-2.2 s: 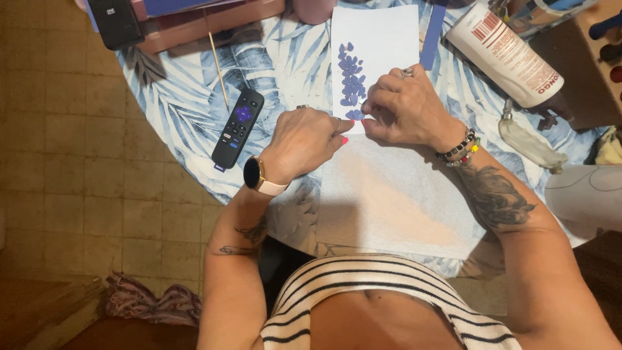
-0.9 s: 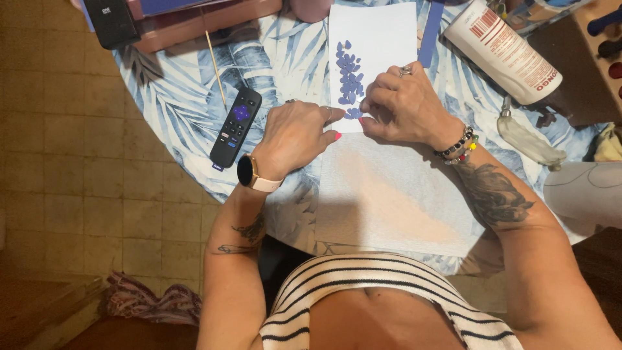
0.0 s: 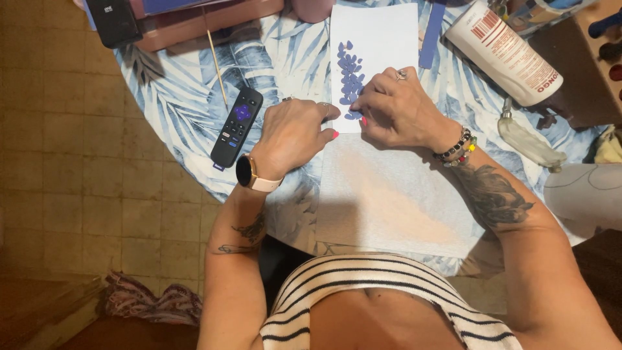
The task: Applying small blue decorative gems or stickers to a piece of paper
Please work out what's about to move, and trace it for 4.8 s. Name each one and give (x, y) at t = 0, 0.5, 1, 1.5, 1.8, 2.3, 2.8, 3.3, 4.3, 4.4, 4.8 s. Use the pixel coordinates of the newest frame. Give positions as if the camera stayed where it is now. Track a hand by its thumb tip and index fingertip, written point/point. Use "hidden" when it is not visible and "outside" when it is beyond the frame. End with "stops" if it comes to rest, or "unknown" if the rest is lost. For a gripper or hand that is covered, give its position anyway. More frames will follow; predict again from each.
right hand: (361, 123)/(354, 108) (362, 125)/(357, 111) (372, 120)/(371, 107) (366, 123)/(367, 112) (366, 123)/(366, 112) (364, 122)/(365, 110) (364, 124)/(364, 107) (364, 126)/(362, 109) (368, 125)/(370, 106) stops

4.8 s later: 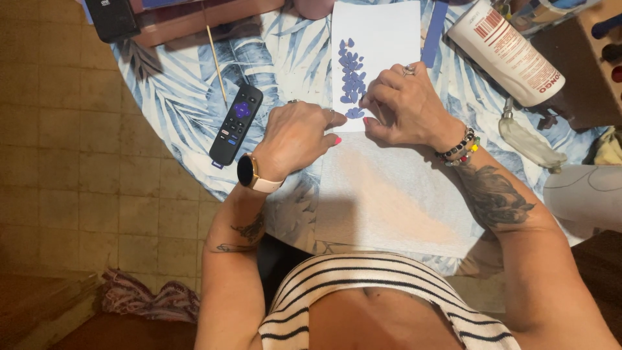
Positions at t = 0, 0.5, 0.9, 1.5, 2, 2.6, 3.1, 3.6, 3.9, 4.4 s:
small blue petal-shaped piece: hidden hidden (361, 101) (365, 98) (365, 98) (355, 101) (358, 97) (394, 178) (382, 269) (386, 283)
left hand: (335, 135)/(343, 121) (335, 136)/(343, 120) (335, 136)/(342, 120) (298, 56)/(287, 71) (328, 99)/(331, 86) (330, 107)/(326, 88) (331, 105)/(326, 88) (358, 174)/(371, 141) (381, 272)/(397, 248) (384, 271)/(390, 255)
right hand: (367, 124)/(368, 105) (366, 124)/(366, 104) (367, 123)/(365, 105) (458, 31)/(463, 21) (375, 94)/(374, 88) (362, 104)/(357, 95) (368, 94)/(371, 85) (398, 173)/(397, 162) (390, 235)/(408, 214) (389, 246)/(377, 254)

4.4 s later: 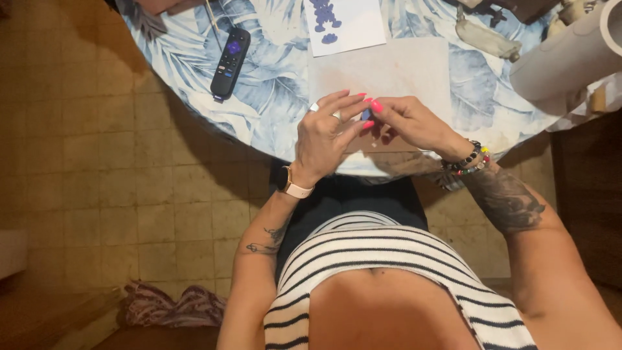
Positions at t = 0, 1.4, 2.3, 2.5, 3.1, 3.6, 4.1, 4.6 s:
left hand: (369, 124)/(370, 104) (370, 188)/(371, 145) (373, 184)/(374, 143) (372, 187)/(371, 143) (379, 171)/(374, 127) (368, 126)/(375, 101) (363, 163)/(359, 136) (358, 181)/(354, 144)
right hand: (370, 106)/(364, 127) (408, 144)/(408, 141) (384, 134)/(387, 131) (316, 76)/(335, 84) (439, 111)/(440, 104) (375, 111)/(375, 126) (398, 137)/(406, 133) (311, 81)/(331, 94)

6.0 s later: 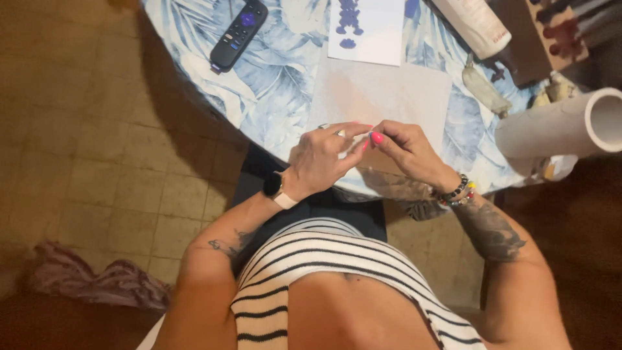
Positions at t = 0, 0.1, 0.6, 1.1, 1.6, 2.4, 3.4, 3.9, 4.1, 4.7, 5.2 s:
left hand: (364, 146)/(370, 132) (356, 167)/(360, 141) (340, 195)/(347, 155) (338, 194)/(347, 157) (364, 142)/(373, 124) (346, 195)/(351, 157) (370, 147)/(377, 134) (344, 185)/(352, 151) (344, 190)/(353, 151) (351, 197)/(352, 150) (366, 144)/(375, 127)
right hand: (372, 134)/(372, 146) (382, 148)/(386, 145) (327, 75)/(340, 90) (450, 148)/(448, 141) (372, 132)/(364, 146) (333, 107)/(348, 123) (377, 138)/(377, 153) (397, 161)/(399, 156) (346, 127)/(352, 129) (433, 152)/(435, 152) (375, 130)/(373, 148)

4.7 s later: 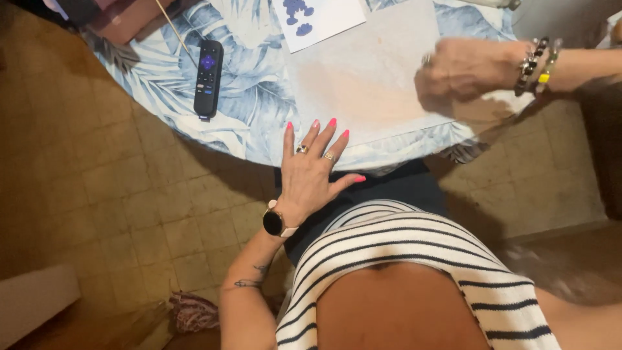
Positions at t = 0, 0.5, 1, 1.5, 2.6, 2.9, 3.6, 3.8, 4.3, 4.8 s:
left hand: (365, 180)/(348, 134) (352, 126)/(351, 106) (360, 156)/(349, 131) (357, 168)/(346, 137) (352, 127)/(349, 110) (359, 153)/(351, 130) (358, 175)/(346, 138) (362, 175)/(346, 138) (358, 131)/(356, 112) (367, 167)/(352, 137)
right hand: (444, 90)/(447, 87) (354, 109)/(361, 126) (400, 117)/(402, 113) (308, 88)/(326, 94) (352, 114)/(359, 126) (391, 126)/(395, 116) (337, 125)/(351, 121) (438, 112)/(436, 113) (361, 120)/(367, 131) (409, 120)/(414, 110)

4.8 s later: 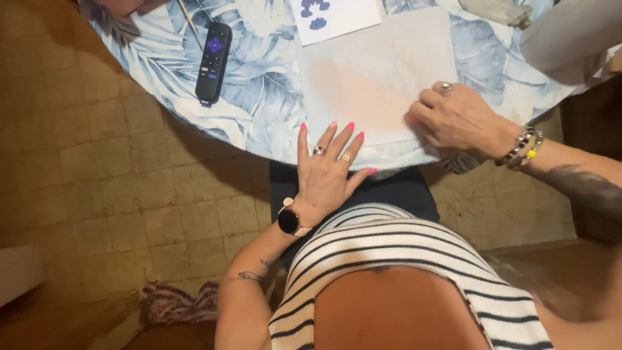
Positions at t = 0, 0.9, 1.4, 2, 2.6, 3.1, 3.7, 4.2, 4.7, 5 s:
small blue petal-shaped piece: hidden hidden (365, 128) (364, 130) hidden hidden (351, 102) (358, 118) stops
left hand: (375, 167)/(363, 136) (372, 184)/(361, 136) (363, 139)/(362, 119) (362, 140)/(359, 127) (362, 169)/(350, 135) (367, 179)/(349, 135) (340, 129)/(330, 98) (351, 94)/(366, 101) (353, 103)/(373, 98) (356, 116)/(378, 101)
right hand: (417, 125)/(423, 115) (465, 105)/(482, 100) (370, 127)/(376, 137) (368, 128)/(378, 138) (317, 82)/(333, 89) (371, 109)/(374, 108) (355, 99)/(349, 109) (361, 119)/(352, 127) stops

